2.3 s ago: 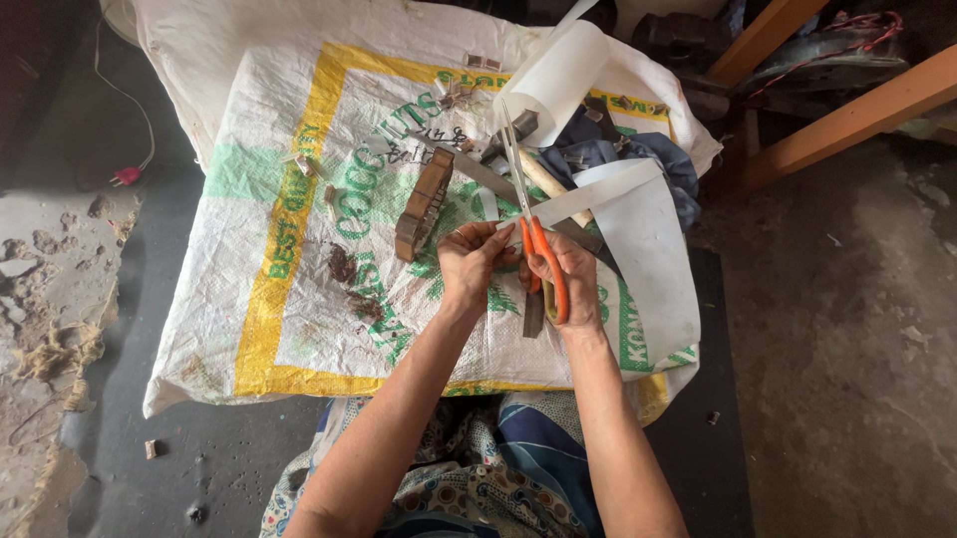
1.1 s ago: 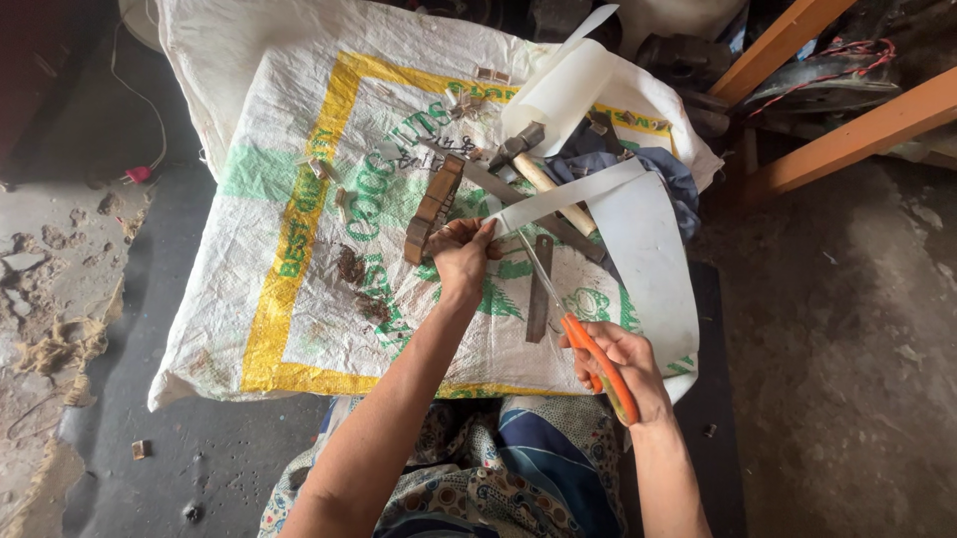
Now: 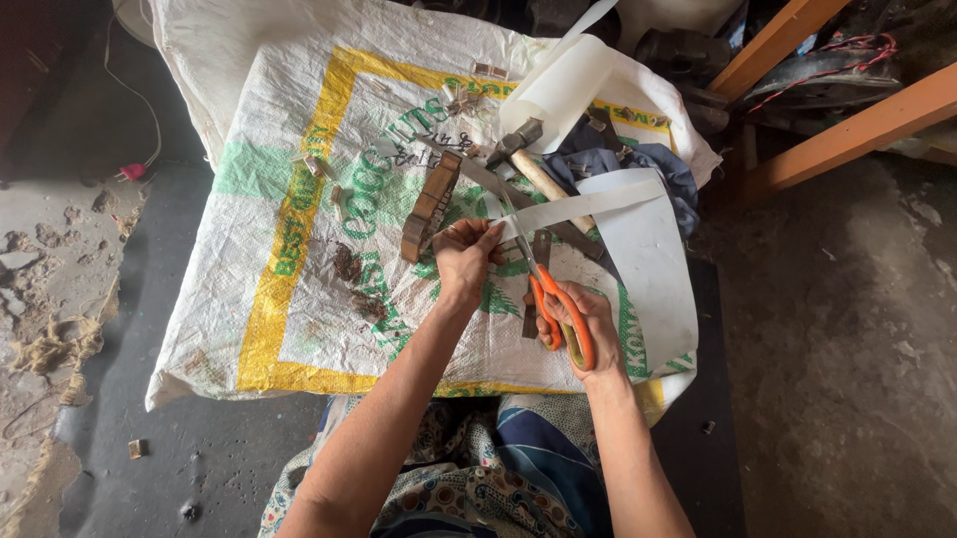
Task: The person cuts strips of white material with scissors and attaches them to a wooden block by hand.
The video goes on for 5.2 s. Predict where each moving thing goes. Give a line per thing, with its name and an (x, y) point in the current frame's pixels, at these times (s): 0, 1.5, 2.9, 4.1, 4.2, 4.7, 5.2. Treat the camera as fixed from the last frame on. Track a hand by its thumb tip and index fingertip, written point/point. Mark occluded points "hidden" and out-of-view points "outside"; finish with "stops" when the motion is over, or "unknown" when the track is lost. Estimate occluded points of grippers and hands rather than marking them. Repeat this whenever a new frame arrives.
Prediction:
orange-handled scissors: (540, 278) (538, 272) (575, 235) (560, 227) (560, 228) (539, 235) (536, 235)
long white plastic strip: (579, 206) (585, 216) (601, 209) (595, 210) (594, 211) (592, 219) (586, 214)
left hand: (499, 225)/(497, 228) (504, 231)/(503, 232) (520, 232)/(521, 231) (510, 234)/(500, 213) (511, 232)/(491, 206) (510, 236)/(502, 218) (511, 234)/(501, 220)
right hand: (550, 297)/(538, 287) (542, 290)/(537, 283) (575, 258)/(570, 250) (573, 253)/(555, 225) (572, 253)/(552, 225) (545, 264)/(535, 234) (541, 259)/(533, 234)

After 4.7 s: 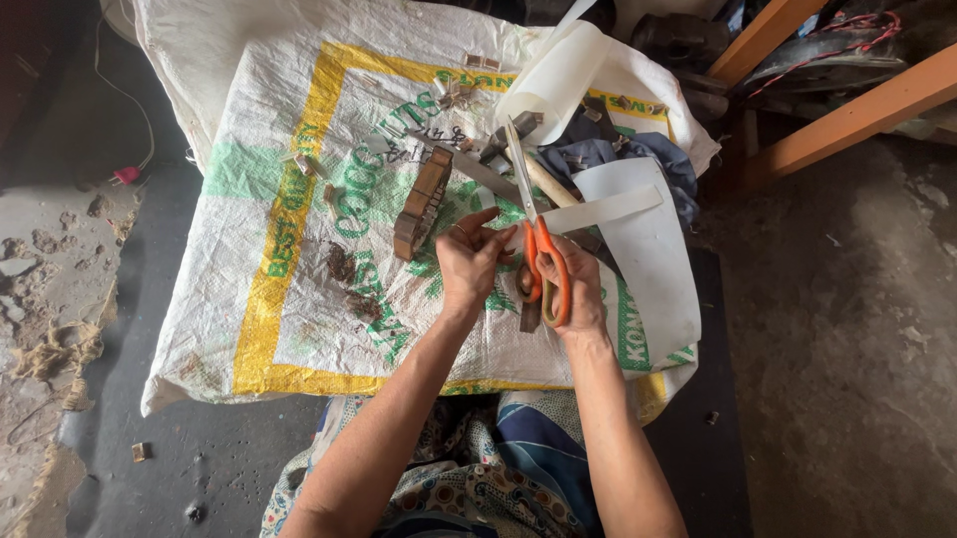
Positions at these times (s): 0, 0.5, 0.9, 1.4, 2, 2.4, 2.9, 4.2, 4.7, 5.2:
orange-handled scissors: (535, 230) (533, 230) (534, 229) (534, 228) (535, 228) (576, 305) (564, 306) (548, 277) stops
long white plastic strip: (589, 214) (583, 208) (583, 206) (578, 202) (579, 204) (564, 197) (565, 198) stops
left hand: (507, 231)/(499, 213) (507, 229)/(498, 215) (511, 237)/(507, 237) (508, 237)/(504, 239) (504, 235)/(499, 234) stops
right hand: (542, 259)/(532, 229) (537, 255)/(529, 229) (540, 256)/(530, 226) (541, 256)/(529, 227) (543, 257)/(532, 227) (584, 340)/(578, 306) (579, 334)/(564, 322) (562, 298)/(545, 283) stops

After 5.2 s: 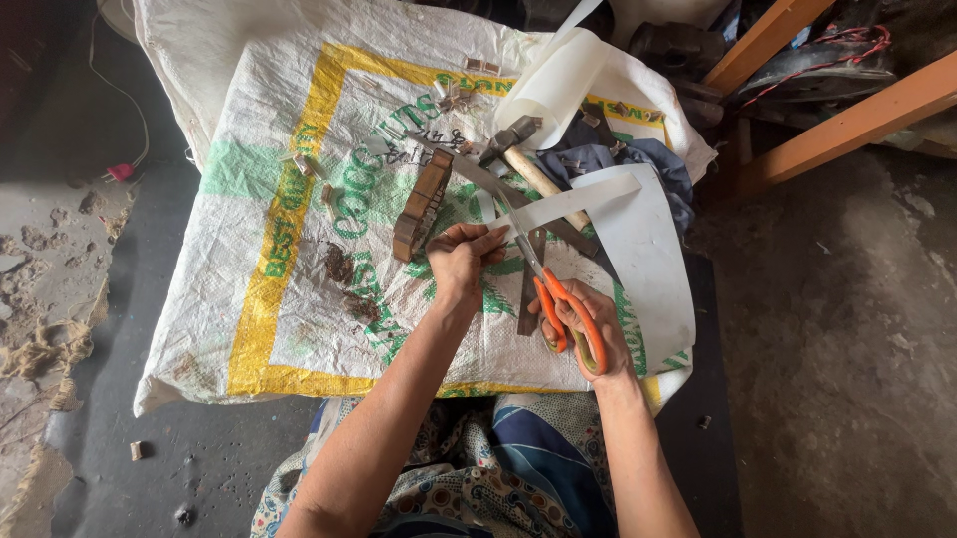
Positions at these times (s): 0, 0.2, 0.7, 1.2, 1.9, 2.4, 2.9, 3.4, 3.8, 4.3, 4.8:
orange-handled scissors: (544, 279) (544, 278) (545, 280) (543, 281) (537, 280) (545, 266) (557, 257) (546, 249) (532, 263) stops
long white plastic strip: (568, 202) (568, 201) (567, 202) (567, 203) (572, 212) (572, 212) (572, 212) (572, 212) (572, 212) (583, 204) (579, 182)
small white plastic piece: hidden hidden hidden hidden (499, 235) (476, 248) (474, 233) (471, 237) (472, 235) (471, 233) (463, 234)
left hand: (498, 231)/(493, 233) (497, 233)/(492, 232) (496, 232)/(493, 232) (495, 232)/(490, 234) (495, 237)/(489, 239) (468, 257)/(471, 236) (462, 249)/(466, 264) (454, 252)/(464, 233) (450, 250)/(460, 237) (466, 257)/(471, 252) (457, 259)/(456, 245)
right hand: (559, 300)/(541, 285) (559, 300)/(541, 285) (562, 301)/(543, 284) (558, 310)/(542, 297) (549, 306)/(539, 298) (555, 298)/(546, 277) (554, 283)/(556, 259) (544, 281)/(563, 243) (544, 281)/(544, 275) (543, 208)/(587, 219) (549, 205)/(595, 194)

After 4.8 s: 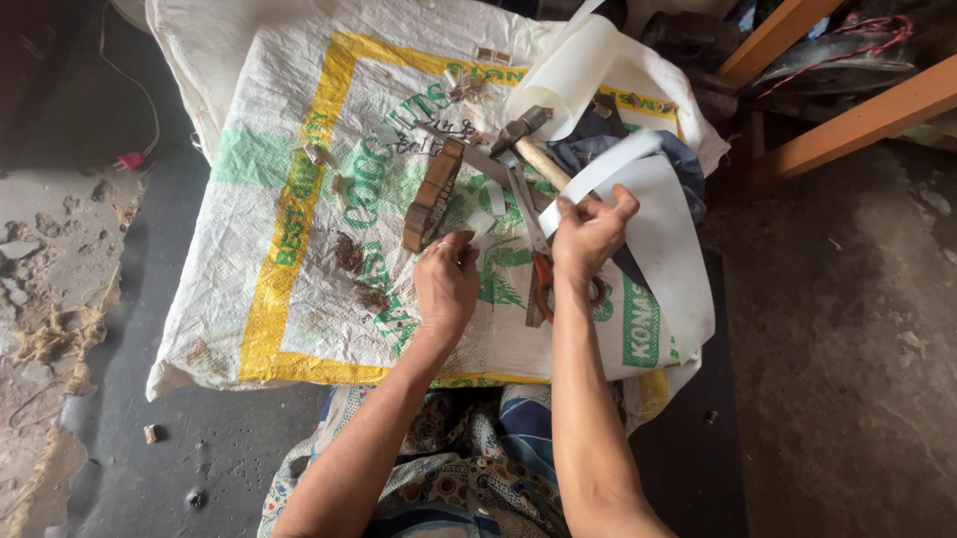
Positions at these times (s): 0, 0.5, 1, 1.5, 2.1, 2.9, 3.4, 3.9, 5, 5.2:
orange-handled scissors: (540, 256) (540, 256) (540, 256) (540, 256) (540, 256) (544, 259) (546, 261) (575, 294) (542, 263) (544, 261)
long white plastic strip: (595, 175) (604, 194) (591, 197) (593, 198) (589, 201) (564, 195) (556, 192) (549, 187) (555, 192) (557, 193)
small white plastic piece: (477, 226) (525, 228) (523, 236) hidden hidden hidden hidden hidden hidden hidden
left hand: (470, 251)/(470, 237) (520, 228)/(515, 228) (514, 231)/(512, 231) (522, 231)/(520, 234) (520, 235)/(516, 237) (507, 220)/(504, 228) (499, 212)/(491, 222) (494, 210)/(488, 219) (502, 214)/(494, 221) (503, 214)/(496, 223)
right hand: (563, 199)/(611, 188) (588, 194)/(579, 193) (562, 208)/(561, 204) (539, 225)/(555, 206) (539, 226)/(551, 211) (553, 266)/(565, 245) (568, 311)/(571, 260) (600, 338)/(592, 301) (571, 288)/(547, 273) (569, 287)/(546, 270)

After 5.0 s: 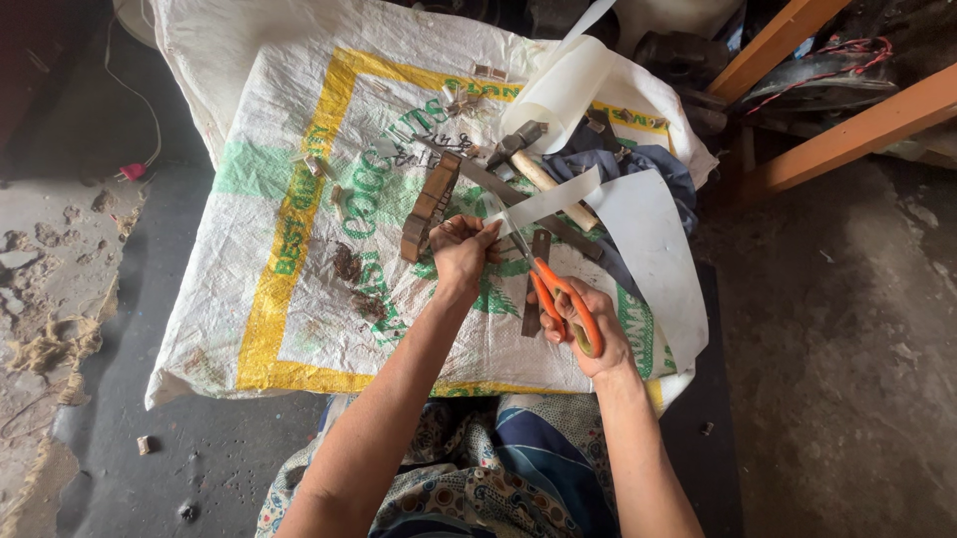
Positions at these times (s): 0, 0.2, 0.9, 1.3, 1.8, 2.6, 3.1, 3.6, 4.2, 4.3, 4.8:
orange-handled scissors: (537, 269) (539, 267) (540, 266) (538, 266) (537, 266) (539, 271) (537, 272) (535, 263) (576, 250) (576, 257) (546, 273)
long white plastic strip: (549, 200) (551, 201) (552, 199) (555, 198) (554, 199) (560, 202) (562, 206) (567, 209) (556, 210) (556, 210) (564, 207)
left hand: (497, 222)/(489, 229) (498, 222)/(492, 230) (498, 222)/(491, 230) (498, 222)/(492, 229) (497, 221)/(491, 228) (496, 224)/(491, 231) (498, 225)/(493, 230) (498, 228)/(495, 233) (469, 257)/(479, 239) (463, 254)/(477, 213) (500, 240)/(496, 237)
right hand: (565, 294)/(541, 279) (563, 292)/(541, 277) (567, 290)/(543, 273) (562, 291)/(541, 276) (565, 290)/(540, 275) (559, 293)/(543, 281) (556, 298)/(543, 286) (552, 289)/(542, 282) (569, 279)/(585, 259) (566, 283)/(591, 256) (536, 231)/(522, 204)

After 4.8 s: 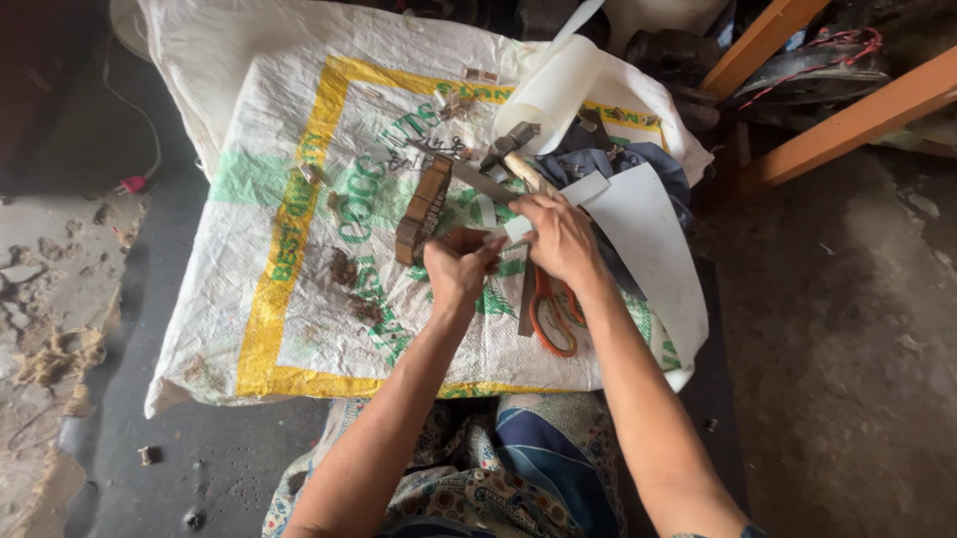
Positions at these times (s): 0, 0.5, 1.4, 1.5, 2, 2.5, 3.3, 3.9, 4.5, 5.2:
orange-handled scissors: (546, 276) (546, 276) (546, 276) (546, 276) (546, 276) (546, 276) (546, 276) (546, 276) (532, 275) (577, 311)
long white plastic strip: (556, 206) (521, 234) (512, 198) (538, 204) (554, 199) (554, 205) (557, 206) (556, 207) (534, 207) (525, 192)
left hand: (493, 240)/(490, 238) (488, 236)/(490, 239) (491, 196)/(492, 197) (494, 206)/(494, 205) (488, 225)/(485, 217) (497, 237)/(492, 234) (497, 229)/(496, 230) (495, 229)/(494, 233) (486, 225)/(482, 235) (482, 213)/(480, 223)
right hand: (530, 231)/(515, 204) (516, 232)/(514, 222) (529, 169)/(542, 187) (520, 217)/(528, 226) (513, 221)/(514, 220) (512, 227)/(515, 220) (517, 229)/(519, 221) (512, 228)/(513, 221) (542, 320)/(556, 271) (593, 349)/(586, 318)

